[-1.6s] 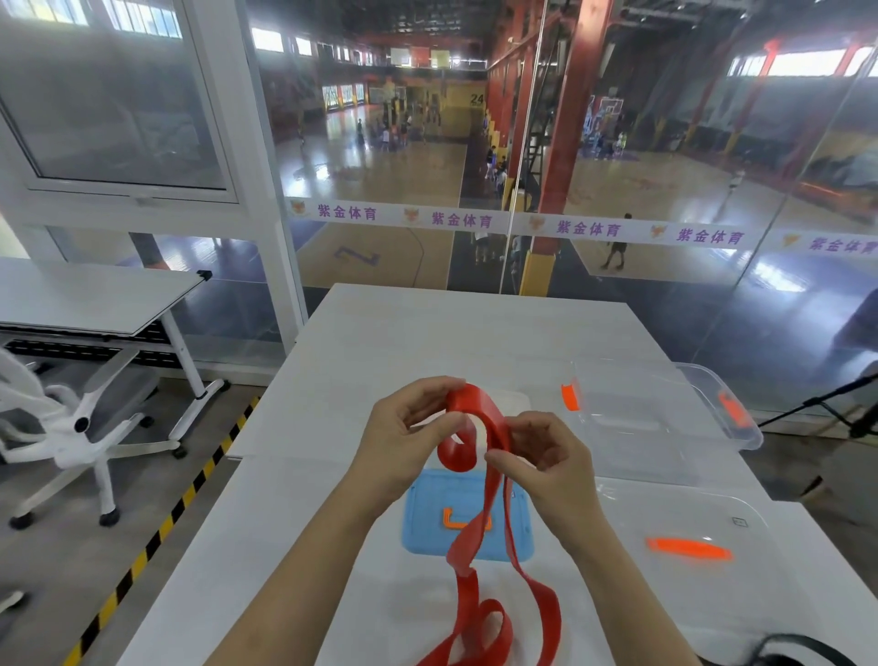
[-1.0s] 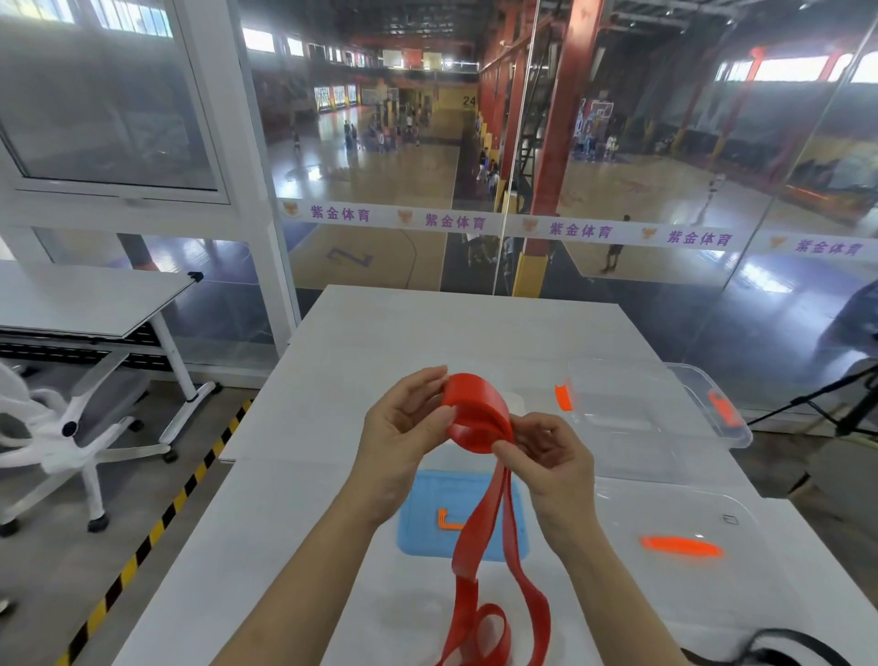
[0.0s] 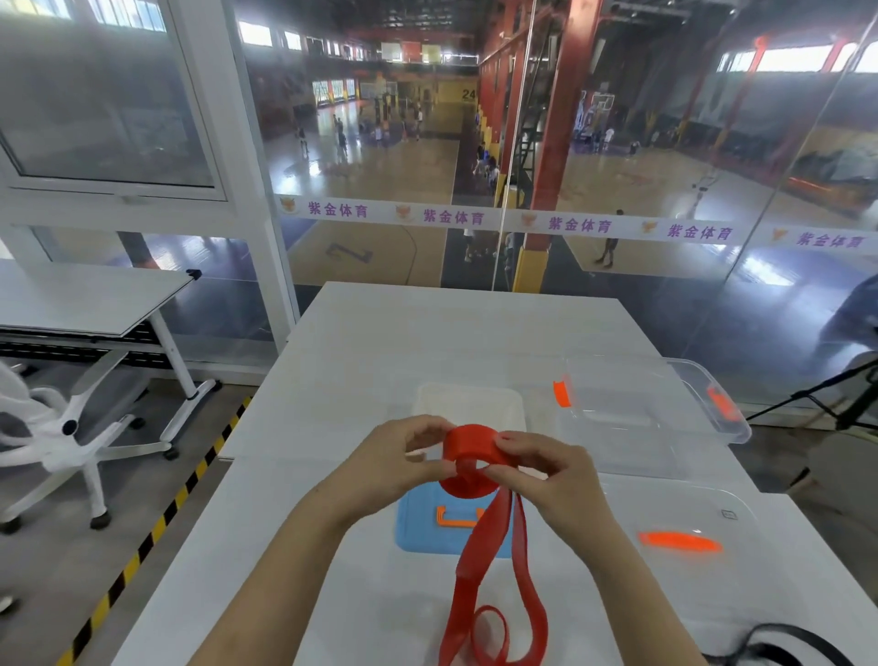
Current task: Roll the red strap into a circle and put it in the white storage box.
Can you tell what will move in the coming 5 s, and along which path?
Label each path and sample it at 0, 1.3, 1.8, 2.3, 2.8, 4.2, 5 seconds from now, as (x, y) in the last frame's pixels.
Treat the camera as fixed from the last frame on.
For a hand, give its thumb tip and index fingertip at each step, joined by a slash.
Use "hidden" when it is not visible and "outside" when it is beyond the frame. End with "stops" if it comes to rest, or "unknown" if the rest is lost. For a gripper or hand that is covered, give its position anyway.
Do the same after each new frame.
red strap: (483, 511) (487, 502) (488, 491) (482, 479) (484, 478) (483, 479) (497, 498)
left hand: (461, 463)/(464, 428) (483, 436)/(478, 425) (469, 445)/(476, 401) (471, 426)/(471, 397) (485, 431)/(488, 402) (482, 452)/(487, 423) (489, 471)/(490, 438)
right hand: (489, 469)/(497, 440) (495, 466)/(494, 428) (501, 451)/(501, 418) (499, 467)/(498, 424) (496, 455)/(497, 422) (493, 467)/(494, 430) (503, 490)/(502, 454)

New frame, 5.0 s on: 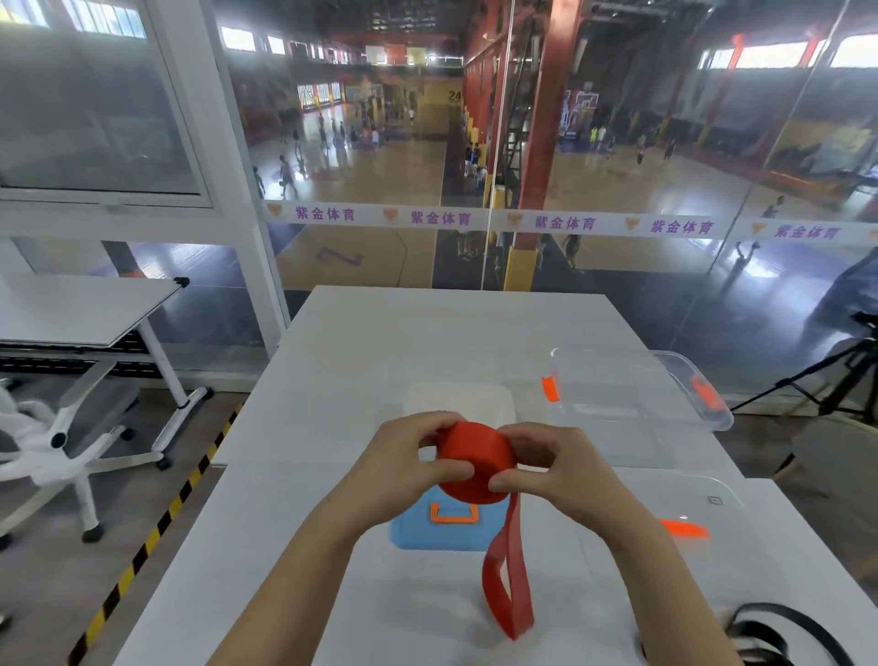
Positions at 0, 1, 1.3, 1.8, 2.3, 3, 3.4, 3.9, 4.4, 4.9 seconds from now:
red strap: (483, 488) (486, 490) (482, 495) (484, 482) (485, 464) (485, 460) (485, 475) (493, 464) (488, 461) (489, 477)
left hand: (474, 463)/(474, 431) (470, 466)/(468, 433) (479, 481)/(479, 440) (475, 470)/(470, 413) (464, 440)/(463, 408) (466, 448)/(466, 415) (479, 451)/(480, 428) (466, 446)/(465, 408) (447, 440)/(458, 427) (462, 465)/(468, 441)
right hand: (488, 480)/(487, 446) (499, 484)/(499, 449) (486, 484)/(484, 446) (494, 471)/(493, 436) (506, 470)/(504, 431) (514, 464)/(513, 424) (495, 469)/(494, 432) (504, 448)/(509, 422) (501, 452)/(505, 429) (493, 469)/(500, 445)

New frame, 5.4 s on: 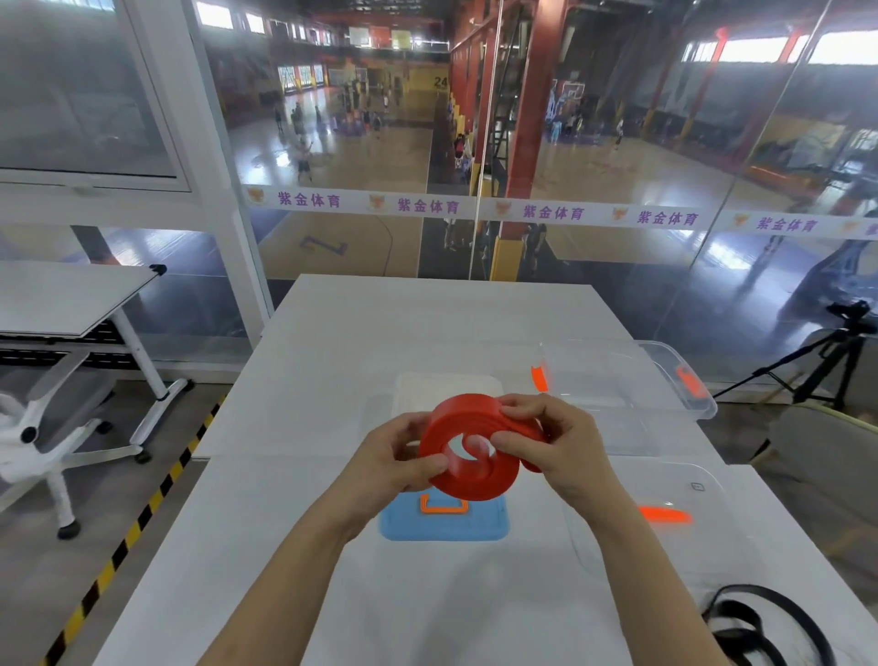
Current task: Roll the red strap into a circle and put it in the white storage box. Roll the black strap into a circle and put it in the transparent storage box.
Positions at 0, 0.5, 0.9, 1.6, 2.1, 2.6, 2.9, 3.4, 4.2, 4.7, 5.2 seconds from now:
red strap: (472, 448) (433, 482) (418, 473) (426, 416) (433, 385) (427, 406) (423, 415) (424, 420) (427, 412) stops
left hand: (450, 456)/(447, 422) (433, 479)/(434, 442) (406, 455)/(395, 413) (409, 398)/(408, 386) (423, 373)/(417, 368) (437, 423)/(394, 387) (435, 423)/(390, 392) (436, 423)/(389, 392) (438, 456)/(428, 428) (541, 559)/(539, 527) (675, 659)/(661, 616)
right hand: (493, 443)/(505, 420) (444, 479)/(454, 431) (441, 462)/(449, 432) (446, 425)/(453, 403) (442, 389)/(446, 372) (437, 406)/(437, 405) (430, 415)/(435, 414) (430, 416)/(443, 409) (488, 446)/(488, 436) (632, 560)/(631, 546) (772, 656)/(759, 643)

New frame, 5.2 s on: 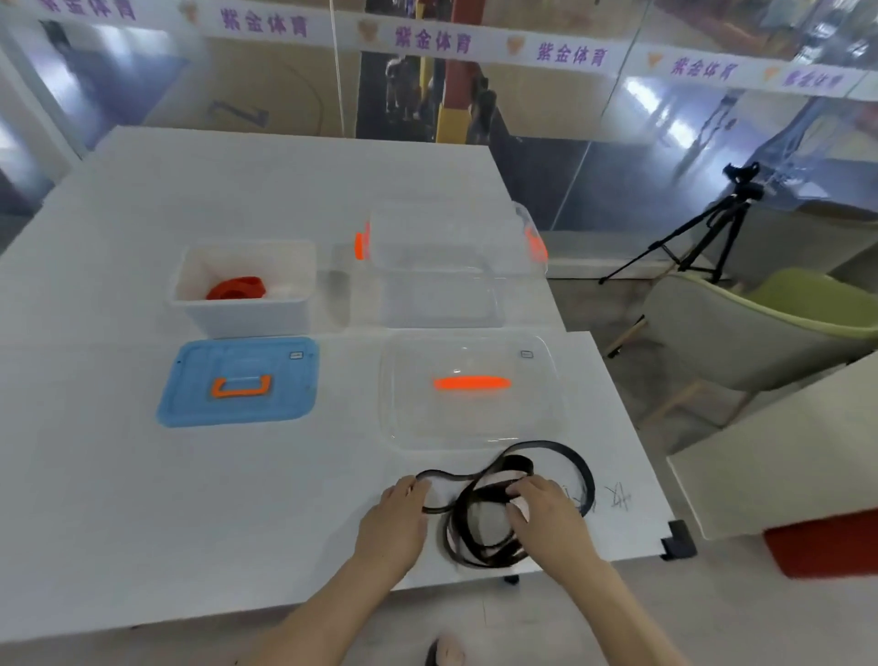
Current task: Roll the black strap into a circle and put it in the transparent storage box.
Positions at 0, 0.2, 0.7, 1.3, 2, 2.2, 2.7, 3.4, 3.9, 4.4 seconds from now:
black strap: (499, 504) (499, 504) (510, 498) (525, 493) (558, 502) (555, 511) (553, 520) (571, 521) (566, 516) (567, 498)
left hand: (422, 516)/(425, 478) (429, 512)/(416, 460) (439, 477)/(441, 477) (513, 399)/(514, 400) (525, 341)/(536, 324) (511, 325)/(508, 310) (501, 329)/(509, 327) (538, 390)/(540, 380) (556, 413)/(561, 373) (532, 352)/(550, 323)
right hand: (512, 504)/(509, 493) (515, 504)/(509, 493) (498, 477)/(494, 457) (520, 430)/(522, 400) (560, 369)/(575, 363) (552, 392)/(561, 364) (533, 416)/(544, 386) (581, 380)/(594, 364) (576, 390)/(589, 380) (561, 396)/(577, 370)

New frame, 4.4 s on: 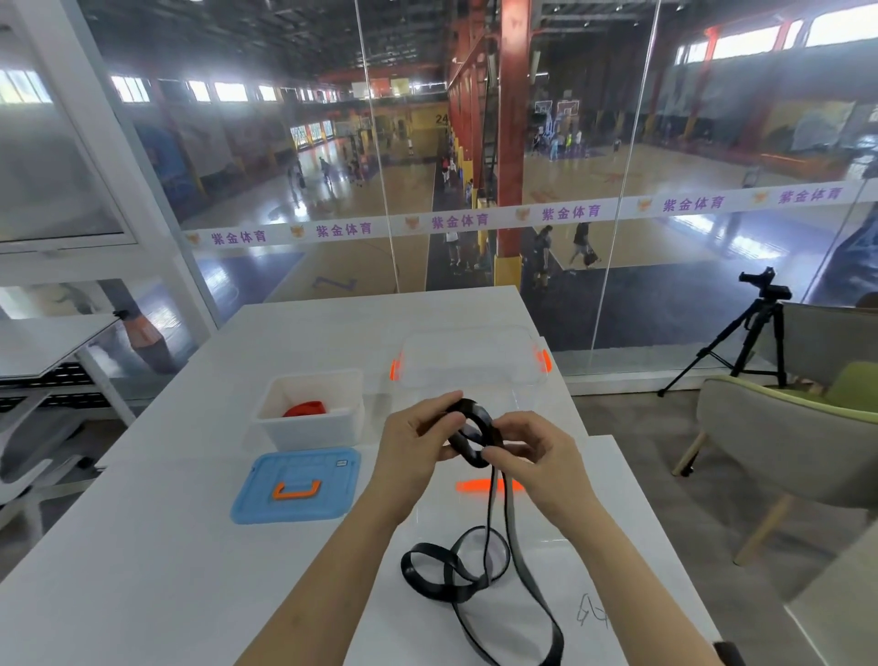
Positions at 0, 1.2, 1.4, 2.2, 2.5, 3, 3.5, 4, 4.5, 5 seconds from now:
black strap: (486, 529) (481, 505) (483, 502) (489, 518) (484, 498) (486, 500) (494, 492) (508, 484) (503, 496) (510, 488)
left hand: (455, 417)/(464, 396) (478, 426)/(470, 411) (477, 424)/(462, 411) (469, 460)/(476, 421) (473, 441)/(485, 429) (482, 452)/(494, 426) (471, 455)/(476, 416) (477, 430)/(487, 415) (485, 458)/(499, 447) (485, 460)/(485, 411)
right hand: (486, 452)/(490, 430) (499, 439)/(504, 417) (507, 432)/(511, 411) (508, 470)/(497, 450) (507, 468)/(499, 434) (507, 465)/(498, 438) (514, 469)/(507, 443) (520, 461)/(514, 431) (515, 477)/(508, 448) (525, 464)/(520, 440)

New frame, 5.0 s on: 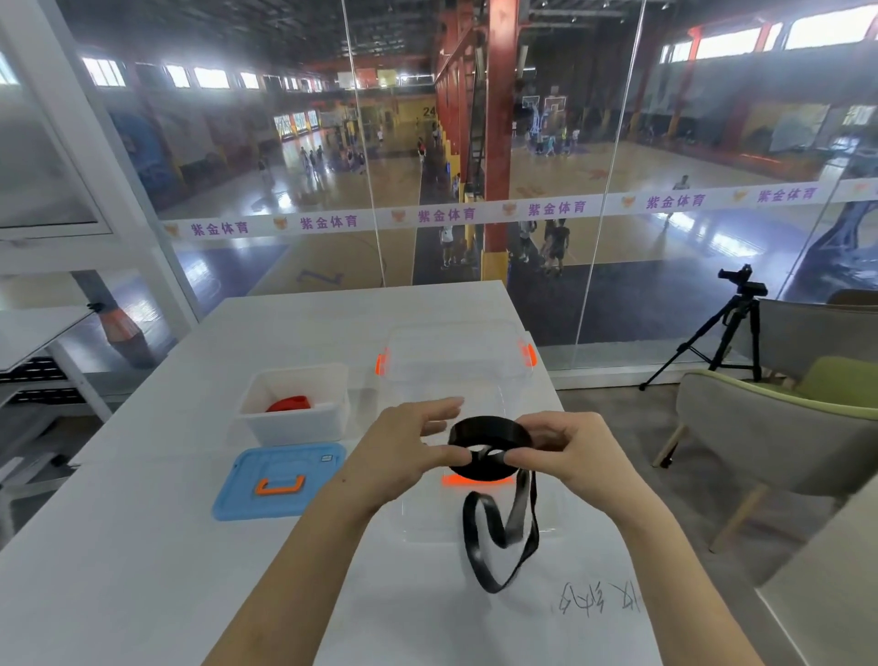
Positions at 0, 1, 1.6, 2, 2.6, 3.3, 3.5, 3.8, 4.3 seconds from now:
black strap: (494, 481) (480, 463) (494, 485) (489, 485) (489, 492) (480, 498) (474, 489) (478, 484) (483, 472)
left hand: (469, 453)/(470, 404) (467, 411)/(475, 394) (469, 438)/(481, 434) (473, 465)/(477, 423) (469, 461)/(468, 414) (453, 466)/(460, 431) (453, 460)/(460, 441) (449, 457)/(456, 434) (445, 444)/(461, 433)
right hand: (509, 457)/(504, 433) (507, 444)/(500, 416) (503, 465)/(495, 435) (505, 471)/(499, 449) (502, 469)/(495, 447) (486, 472)/(478, 449) (479, 472)/(474, 440) (492, 463)/(485, 438) (500, 463)/(493, 432)

